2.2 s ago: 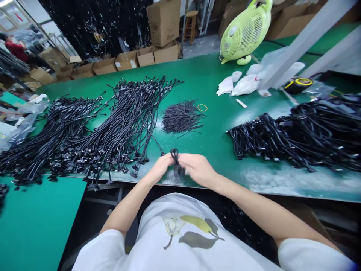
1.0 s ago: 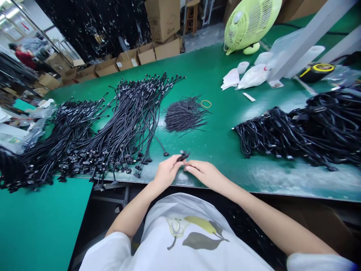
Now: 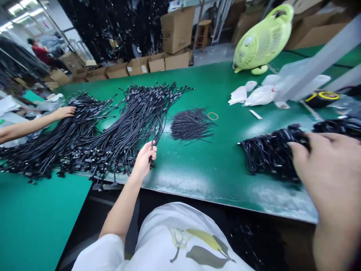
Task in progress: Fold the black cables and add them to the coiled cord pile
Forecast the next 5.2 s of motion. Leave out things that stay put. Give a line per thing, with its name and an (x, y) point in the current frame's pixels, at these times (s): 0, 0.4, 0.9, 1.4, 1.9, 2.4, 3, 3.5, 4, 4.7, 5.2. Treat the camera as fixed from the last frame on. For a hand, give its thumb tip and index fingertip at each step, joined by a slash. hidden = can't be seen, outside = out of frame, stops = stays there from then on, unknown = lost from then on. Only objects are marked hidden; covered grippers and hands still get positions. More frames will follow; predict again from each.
black cable: (252, 138) (278, 126) stops
black cable: (154, 142) (143, 154) (165, 163) (170, 144) (174, 156) (176, 173) (186, 184) (167, 165) (188, 181) (195, 185) (193, 180)
left hand: (159, 152)/(159, 144) (85, 233)/(102, 222) (151, 168)/(158, 164) (134, 151)/(141, 148) (169, 160)/(174, 168) (189, 183)/(185, 179) (190, 182)/(192, 195) (165, 158)/(171, 165) (194, 180)/(194, 186) (197, 181)/(200, 188) (196, 175)/(196, 186)

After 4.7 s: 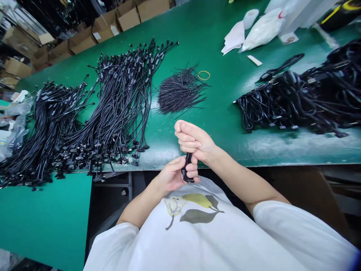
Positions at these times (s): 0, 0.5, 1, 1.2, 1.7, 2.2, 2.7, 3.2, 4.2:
black cable: (188, 160) (187, 153) (169, 148) (170, 148) (174, 138) (174, 150) (165, 143) (167, 156) (181, 147)
black twist tie: hidden hidden (203, 90) (204, 86) (170, 142) (169, 151) (165, 146) (168, 154) (181, 149)
left hand: (189, 156)/(193, 162) (188, 149)/(190, 159) (171, 146)/(172, 154) (169, 144)/(171, 153) (173, 140)/(178, 134) (174, 151)/(174, 140) (161, 140)/(174, 138) (159, 139)/(175, 148) (182, 151)/(186, 141)
right hand: (180, 124)/(179, 131) (185, 116)/(183, 128) (200, 91)/(201, 93) (205, 76)/(208, 72) (181, 145)/(178, 147) (175, 159)/(172, 156) (166, 146)/(172, 152) (172, 157)/(177, 161) (185, 151)/(187, 155)

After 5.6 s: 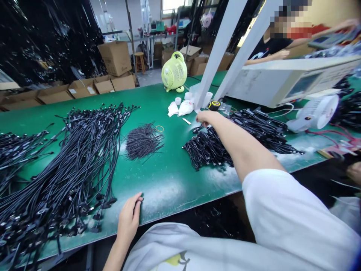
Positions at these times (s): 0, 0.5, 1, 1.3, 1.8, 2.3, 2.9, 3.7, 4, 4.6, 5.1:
black cable: (199, 128) (205, 105) hidden hidden hidden hidden hidden hidden hidden hidden hidden
black cable: hidden hidden hidden hidden (58, 193) (85, 191) (112, 172) (118, 183) (123, 191) (141, 209) (142, 205)
left hand: (140, 203)/(142, 194) (138, 203)/(142, 195) (118, 206)/(123, 196) (56, 203)/(56, 196) (31, 218)/(40, 211) (46, 229)/(56, 215) (66, 197)/(80, 187) (111, 193)/(122, 197) (120, 199)/(130, 205) (143, 214)/(149, 215) (147, 200)/(148, 211)

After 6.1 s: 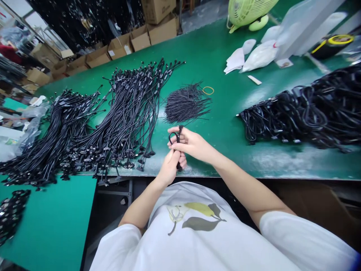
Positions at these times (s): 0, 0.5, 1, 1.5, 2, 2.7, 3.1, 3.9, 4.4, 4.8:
black cable: (177, 146) (182, 151) (179, 153) (180, 160) (181, 157) (186, 162) (183, 179) (187, 160) (169, 142) (180, 142)
black twist tie: hidden hidden hidden hidden hidden hidden hidden hidden (204, 97) (182, 148)
left hand: (179, 147)/(180, 155) (184, 154)/(188, 160) (180, 152)/(187, 158) (183, 157)/(192, 162) (185, 159)/(189, 165) (185, 160)/(185, 168) (190, 174)/(190, 182) (188, 160)/(187, 167) (171, 143)/(172, 150) (181, 144)/(183, 139)
right hand: (174, 146)/(171, 129) (182, 138)/(182, 138) (184, 136)/(179, 134) (177, 142)/(172, 142) (187, 139)/(183, 137) (185, 164)/(191, 160) (191, 171)/(198, 171) (192, 159)/(193, 159) (208, 95)/(208, 99) (187, 146)/(185, 149)

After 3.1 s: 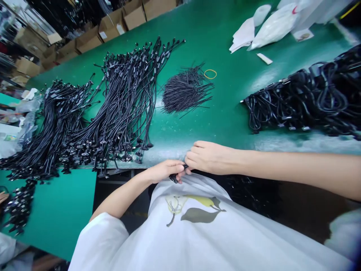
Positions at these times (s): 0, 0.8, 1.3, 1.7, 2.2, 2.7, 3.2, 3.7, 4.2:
black cable: (180, 171) (186, 152) (166, 134) (177, 134) (176, 140) (176, 143) (178, 131) (177, 136) (179, 150)
black twist tie: hidden hidden (205, 81) (179, 139) (179, 138) (178, 136) (178, 135) (178, 140) (179, 152)
left hand: (187, 166)/(188, 174) (186, 151)/(185, 159) (167, 134)/(169, 142) (178, 136)/(181, 130) (176, 144)/(176, 132) (176, 142)/(180, 133) (171, 143)/(183, 146) (184, 159)/(197, 163) (180, 149)/(187, 147)
right hand: (189, 163)/(196, 163) (190, 151)/(192, 150) (209, 79)/(210, 83) (184, 137)/(183, 140) (179, 149)/(174, 147) (178, 137)/(180, 140) (175, 133)/(181, 140) (179, 139)/(185, 147) (176, 154)/(183, 156)

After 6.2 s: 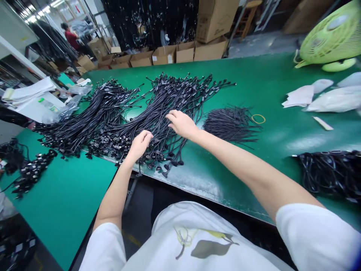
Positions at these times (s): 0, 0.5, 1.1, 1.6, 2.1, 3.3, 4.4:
black cable: (160, 129) (159, 129) (183, 170) (216, 144) (221, 144) (221, 177) (224, 195)
left hand: (151, 135)/(152, 139) (120, 160)/(121, 170) (170, 173)/(173, 169) (163, 145)/(173, 147) (166, 144)/(173, 142) (221, 181)/(213, 190) (233, 188)/(229, 198)
right hand: (169, 125)/(166, 121) (183, 120)/(186, 115) (193, 167)/(197, 168) (258, 164)/(248, 158) (266, 163)/(257, 157) (237, 164)/(219, 163) (228, 194)/(223, 186)

